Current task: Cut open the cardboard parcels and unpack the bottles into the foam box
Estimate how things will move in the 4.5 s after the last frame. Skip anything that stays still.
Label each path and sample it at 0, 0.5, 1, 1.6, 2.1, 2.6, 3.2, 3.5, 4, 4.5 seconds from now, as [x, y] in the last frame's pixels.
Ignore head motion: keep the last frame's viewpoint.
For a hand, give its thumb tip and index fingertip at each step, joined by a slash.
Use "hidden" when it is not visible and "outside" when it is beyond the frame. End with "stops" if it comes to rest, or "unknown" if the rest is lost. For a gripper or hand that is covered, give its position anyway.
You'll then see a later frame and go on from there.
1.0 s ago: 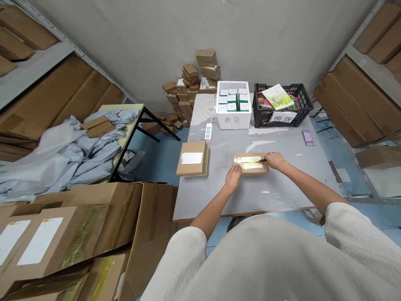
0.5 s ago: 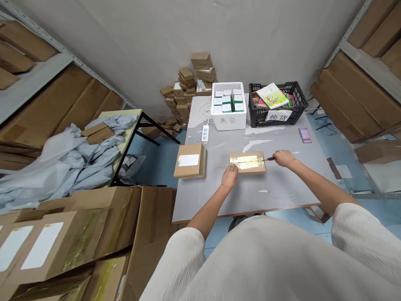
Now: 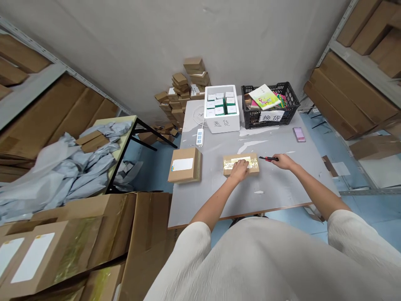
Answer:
red and black utility knife: [270, 159] [269, 161] [264, 159] [271, 167] [269, 167] [270, 170] [272, 170] [271, 165] [268, 167] [268, 167]
left hand: [247, 172]/[248, 165] [249, 171]/[249, 165] [249, 173]/[250, 165] [249, 174]/[250, 166] [249, 174]/[251, 166] [249, 174]/[251, 166] [249, 174]/[251, 161] [250, 164]/[250, 158] stops
right hand: [272, 161]/[272, 161] [270, 162]/[269, 163] [266, 160]/[265, 160] [266, 169]/[268, 169] [264, 168]/[266, 170] [265, 170]/[267, 171] [268, 171]/[270, 173] [268, 165]/[269, 167] [269, 169]/[264, 164] [267, 168]/[263, 163]

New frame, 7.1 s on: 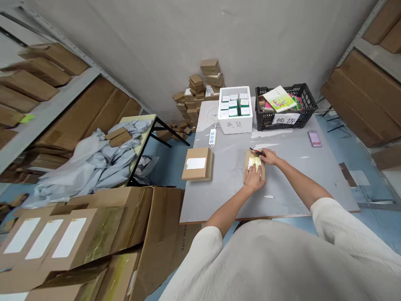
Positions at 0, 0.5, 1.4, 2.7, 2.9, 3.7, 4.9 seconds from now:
red and black utility knife: [258, 153] [269, 162] [277, 165] [283, 171] [282, 172] [284, 176] [278, 170]
left hand: [266, 181]/[260, 166] [251, 176]/[258, 163] [259, 175]/[260, 167] [257, 176]/[261, 168] [257, 176]/[261, 168] [257, 175]/[261, 167] [256, 164]/[258, 157]
right hand: [260, 156]/[260, 154] [268, 166]/[268, 164] [277, 167]/[276, 167] [276, 172]/[279, 172] [276, 173]/[278, 173] [278, 176]/[279, 177] [277, 172]/[273, 167]

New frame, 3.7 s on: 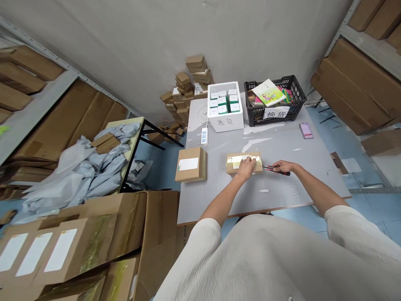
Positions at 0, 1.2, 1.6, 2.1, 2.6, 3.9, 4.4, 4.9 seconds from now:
red and black utility knife: [276, 170] [270, 163] [269, 162] [271, 160] [277, 150] [272, 161] [266, 172] [266, 172]
left hand: [251, 171]/[255, 163] [249, 160]/[250, 154] [249, 160]/[250, 153] [248, 162]/[251, 153] [248, 163]/[250, 155] [237, 171]/[235, 160] [234, 170]/[226, 158] [234, 171]/[230, 162]
right hand: [271, 171]/[273, 171] [271, 167]/[266, 162] [269, 166]/[266, 161] [272, 165]/[270, 161] [277, 158]/[275, 153] [270, 160]/[270, 158] [260, 162]/[257, 153] [261, 154]/[259, 153]

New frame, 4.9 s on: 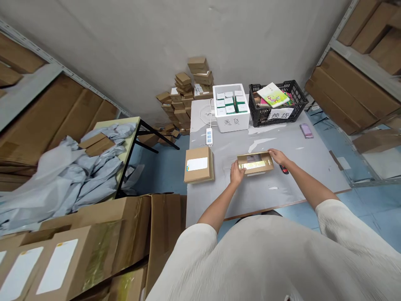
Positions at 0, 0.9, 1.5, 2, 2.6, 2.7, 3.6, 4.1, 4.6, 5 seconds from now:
green and white product box: hidden hidden [257, 160] [257, 160] [257, 160] [257, 160] [257, 160] [257, 160] [257, 160] [246, 161]
left hand: [244, 169]/[239, 160] [242, 167]/[241, 165] [245, 182]/[245, 159] [247, 178]/[246, 155] [247, 178]/[244, 155] [247, 178]/[244, 155] [243, 178]/[242, 157] [245, 176]/[239, 153] stops
right hand: [270, 151]/[267, 151] [266, 151]/[263, 149] [263, 156]/[263, 150] [258, 162]/[263, 149] [275, 152]/[275, 142] [276, 154]/[275, 144] [267, 157]/[263, 148] [268, 159]/[264, 149] [266, 157]/[263, 150] [246, 167]/[242, 168]

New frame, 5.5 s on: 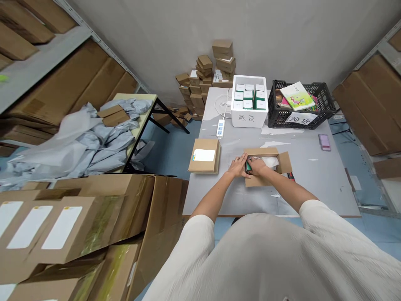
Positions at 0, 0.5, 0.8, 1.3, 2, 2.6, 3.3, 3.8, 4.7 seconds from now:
small taped cardboard parcel: [262, 167] [261, 166] [263, 167] [263, 167] [263, 167] [263, 168] [263, 165] [264, 157] [263, 142]
green and white product box: [252, 166] [251, 166] [255, 164] [257, 166] [256, 165] [269, 158] [288, 149] [295, 136] [272, 164]
left hand: [251, 179]/[248, 153] [251, 179]/[247, 153] [250, 179]/[248, 153] [250, 178]/[248, 153] [249, 179]/[248, 153] [249, 178]/[248, 154] [251, 176]/[247, 152] [254, 168]/[249, 147] [251, 150]/[248, 138]
right hand: [249, 173]/[248, 161] [251, 173]/[248, 161] [260, 169]/[257, 159] [260, 171]/[256, 162] [259, 171]/[257, 162] [265, 160]/[265, 148] [281, 149]/[284, 138] [288, 140]/[292, 129] [267, 172]/[265, 160]

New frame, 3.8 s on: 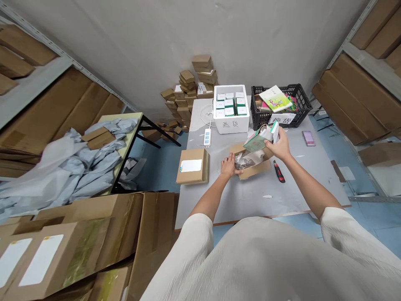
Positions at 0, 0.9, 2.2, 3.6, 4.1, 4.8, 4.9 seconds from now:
small taped cardboard parcel: [251, 160] [248, 144] stops
green and white product box: [263, 138] [252, 169] [251, 175] [248, 177] stops
left hand: [243, 172]/[236, 152] [237, 155]/[234, 144] [251, 180]/[245, 169] [247, 184]/[245, 168] stops
right hand: [266, 142]/[269, 130] [254, 175]/[251, 163] [257, 169]/[258, 165] [258, 173]/[253, 171] [251, 179]/[248, 177] stops

